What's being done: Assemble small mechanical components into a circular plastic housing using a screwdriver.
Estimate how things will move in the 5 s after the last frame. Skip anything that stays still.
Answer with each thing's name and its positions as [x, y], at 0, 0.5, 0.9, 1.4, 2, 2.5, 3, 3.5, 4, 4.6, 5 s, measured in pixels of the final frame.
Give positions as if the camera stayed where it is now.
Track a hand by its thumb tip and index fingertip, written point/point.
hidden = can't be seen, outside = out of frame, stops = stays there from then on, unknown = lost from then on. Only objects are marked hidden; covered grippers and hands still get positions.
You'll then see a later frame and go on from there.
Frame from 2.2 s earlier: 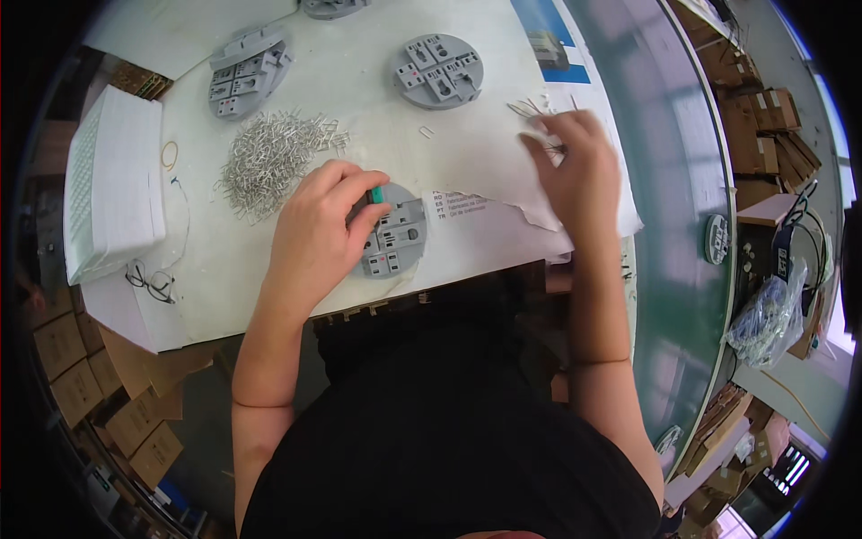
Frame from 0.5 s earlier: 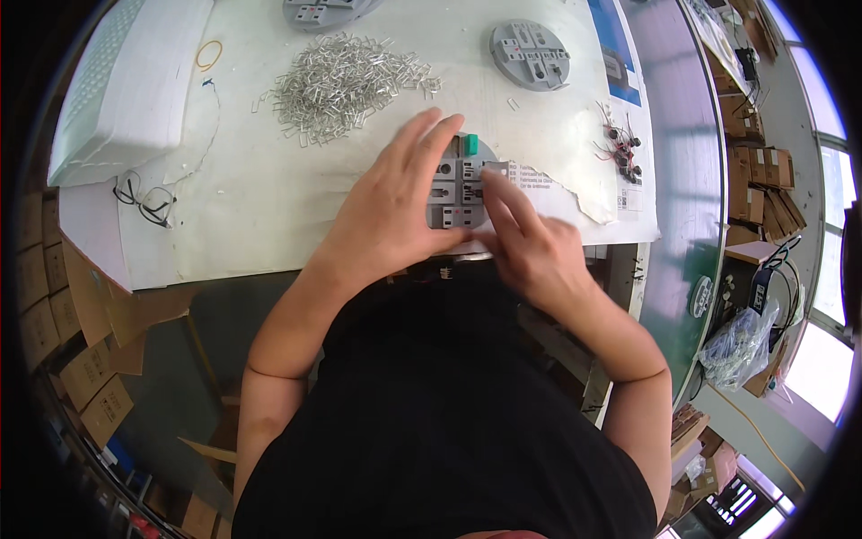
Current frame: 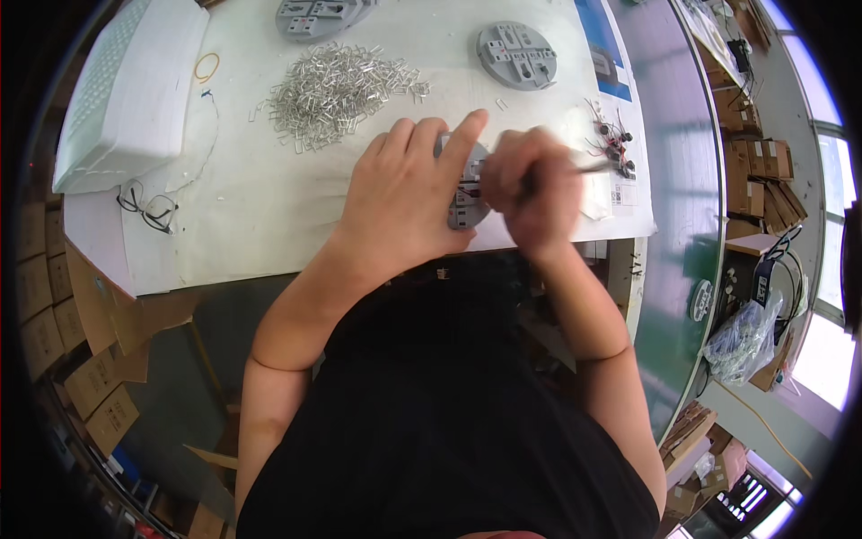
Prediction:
round gray plastic housing: [461, 182] [451, 177] [447, 174] [445, 177] [442, 179] [474, 173] [696, 178] [715, 200] stops
round gray plastic housing: [517, 55] [517, 55] [517, 55] [517, 55] [517, 55] [517, 55] [517, 55] [462, 96] [442, 178] stops
slim metal screwdriver tool: [572, 172] [480, 190] [444, 188] [441, 191] [431, 185] [659, 173] [731, 180] [664, 140] [498, 87] [477, 105] [473, 112]
green terminal block: [471, 162] [480, 178] hidden hidden hidden hidden hidden hidden hidden hidden hidden
green terminal block: hidden hidden hidden hidden hidden hidden [373, 178] [369, 138] hidden hidden hidden
U-shaped metal clip: [501, 104] [501, 104] [501, 104] [501, 104] [501, 104] [501, 104] [501, 104] hidden hidden [460, 134] hidden
left hand: [464, 222]/[481, 122] [456, 232]/[432, 150] [454, 238]/[428, 127] [458, 238]/[427, 129] [459, 234]/[426, 128] [397, 187]/[399, 164] [374, 182]/[381, 169] [410, 192]/[393, 130] [440, 233]/[434, 141] [460, 221]/[442, 139] [458, 218]/[442, 140]
right hand: [589, 144]/[516, 176] [485, 194]/[512, 199] [456, 196]/[486, 203] [454, 194]/[481, 200] [460, 196]/[473, 201] [454, 237]/[465, 192] [719, 173]/[720, 182] [517, 135]/[509, 120] [507, 106]/[507, 98] [467, 134]/[483, 144] [470, 141]/[489, 148]

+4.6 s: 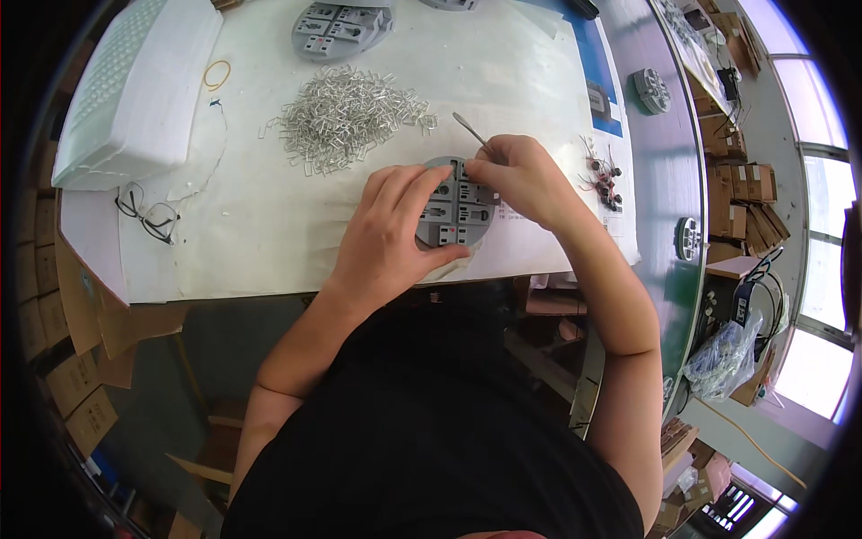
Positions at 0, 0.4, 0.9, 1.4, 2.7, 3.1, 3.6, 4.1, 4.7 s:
slim metal screwdriver tool: [478, 137] [473, 145] [493, 244] [508, 238] hidden [577, 217] [584, 215] [561, 265] [513, 248]
green terminal block: hidden hidden [431, 191] hidden hidden [472, 172] stops
small black buzzer with wires: hidden hidden hidden hidden [515, 167] [504, 198] [515, 207] [489, 217] [483, 217]
left hand: [457, 249]/[446, 171] [455, 247]/[446, 172] [451, 222]/[444, 163] [453, 187]/[450, 170] [478, 198]/[503, 156] [488, 205]/[488, 194] [489, 215]/[488, 206] [477, 220]/[474, 214] [446, 218]/[439, 210]
right hand: [467, 166]/[481, 175] [469, 172]/[486, 179] [483, 216]/[486, 198] [509, 214]/[510, 196] [514, 179]/[517, 162] [502, 203]/[511, 186] [510, 220]/[518, 197] [496, 217]/[499, 205] [493, 227]/[495, 211]

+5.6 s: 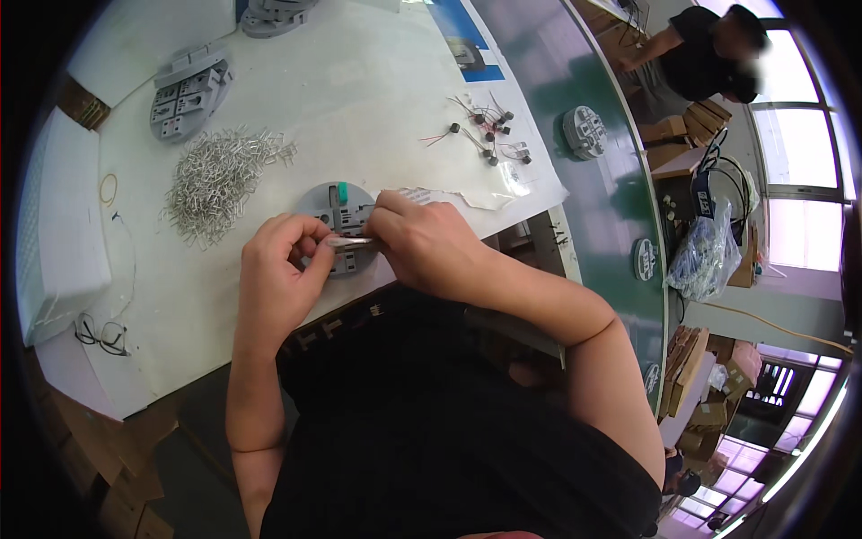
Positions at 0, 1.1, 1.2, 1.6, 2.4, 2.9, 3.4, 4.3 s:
round gray plastic housing: [337, 228] [342, 232] [342, 232] [339, 232] [345, 212] [345, 213] [347, 214] [351, 219]
slim metal screwdriver tool: [361, 241] [384, 218] [384, 221] [426, 196] [387, 210] [353, 222] [350, 222] hidden
green terminal block: [342, 193] [339, 196] [339, 198] [334, 195] [372, 201] hidden hidden hidden
left hand: [330, 247]/[323, 236] [363, 274]/[331, 198] [363, 273]/[328, 198] [366, 272]/[329, 191] [365, 262]/[312, 184] [363, 269]/[312, 176] [366, 269]/[316, 177] [330, 258]/[309, 191]
right hand: [385, 240]/[376, 235] [389, 237]/[393, 226] [383, 225]/[397, 220] [391, 192]/[385, 235] [397, 210]/[420, 208] [365, 222]/[397, 220] [364, 224]/[388, 222] [368, 267]/[370, 234]

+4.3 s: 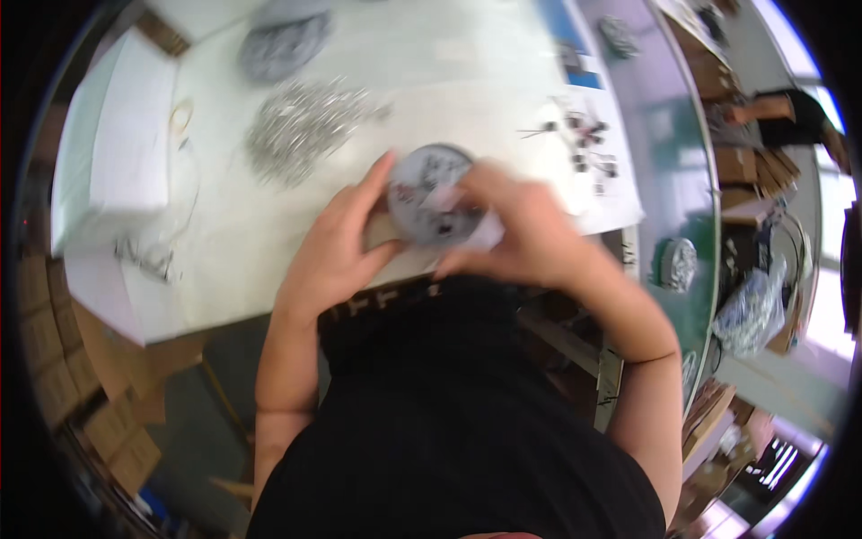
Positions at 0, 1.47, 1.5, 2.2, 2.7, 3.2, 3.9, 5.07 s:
round gray plastic housing: [436, 195] [674, 111] stops
round gray plastic housing: hidden hidden hidden [693, 264] [477, 93] [484, 61] [404, 213] [410, 208]
round gray plastic housing: hidden hidden hidden [685, 260] [465, 108] [469, 84] stops
slim metal screwdriver tool: hidden hidden hidden hidden hidden [550, 59] [367, 96] [444, 128]
green terminal block: hidden hidden hidden hidden hidden [384, 217] [365, 188] [389, 182]
left hand: [403, 229]/[395, 159] [352, 219]/[363, 204] [352, 218]/[363, 203] [350, 221]/[364, 204] [377, 228]/[390, 212] [402, 242]/[398, 214] [409, 267]/[385, 187] [424, 255]/[403, 182]
right hand: [443, 246]/[451, 214] [697, 101]/[705, 108] [708, 112]/[714, 118] [659, 276]/[705, 244] [501, 142]/[457, 66] [525, 86]/[538, 106] [397, 116]/[398, 109] [432, 160]/[452, 164]

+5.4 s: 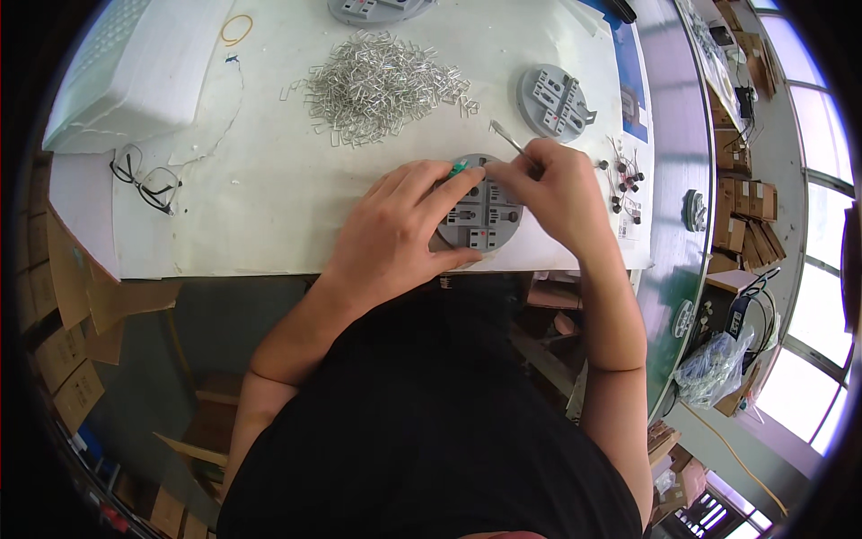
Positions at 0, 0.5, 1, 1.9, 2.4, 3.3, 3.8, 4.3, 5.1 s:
slim metal screwdriver tool: [516, 146] [508, 212] [480, 250] [556, 238] [606, 230] [485, 279] [595, 208] [531, 207] [478, 205]
green terminal block: [459, 167] [450, 165] [475, 171] [508, 173] [508, 173] [498, 173] [496, 168] [514, 222] hidden
small black buzzer with wires: hidden hidden hidden [580, 180] [541, 214] [504, 222] hidden hidden hidden
left hand: [465, 250]/[476, 175] [457, 254]/[472, 174] [478, 189]/[487, 157] [529, 193]/[544, 133] [525, 223]/[522, 210] [479, 248]/[494, 153] [476, 242]/[512, 148] [472, 262]/[479, 168] [481, 252]/[469, 146]
right hand: [503, 168]/[519, 172] [499, 196]/[497, 175] [484, 220]/[490, 201] [580, 186]/[593, 170] [529, 220]/[542, 199] [506, 249]/[507, 235] [596, 191]/[535, 213] [542, 213]/[561, 230] [492, 215]/[520, 231]

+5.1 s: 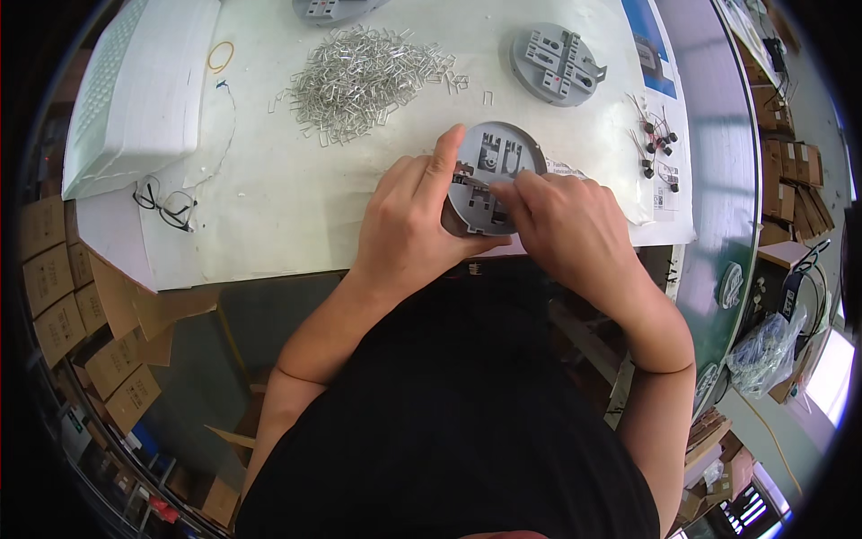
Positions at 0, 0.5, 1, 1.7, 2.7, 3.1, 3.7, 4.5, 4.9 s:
slim metal screwdriver tool: [485, 186] [485, 184] [479, 183] [479, 181] [473, 180] [463, 171] [462, 175] [465, 168] [487, 164]
right hand: [501, 195]/[536, 210] [498, 184]/[534, 198] [500, 187]/[540, 204] [492, 183]/[523, 202] [488, 185]/[523, 203] [501, 183]/[523, 192] [517, 182]/[517, 176] [522, 176]/[500, 169] [539, 187]/[534, 176]

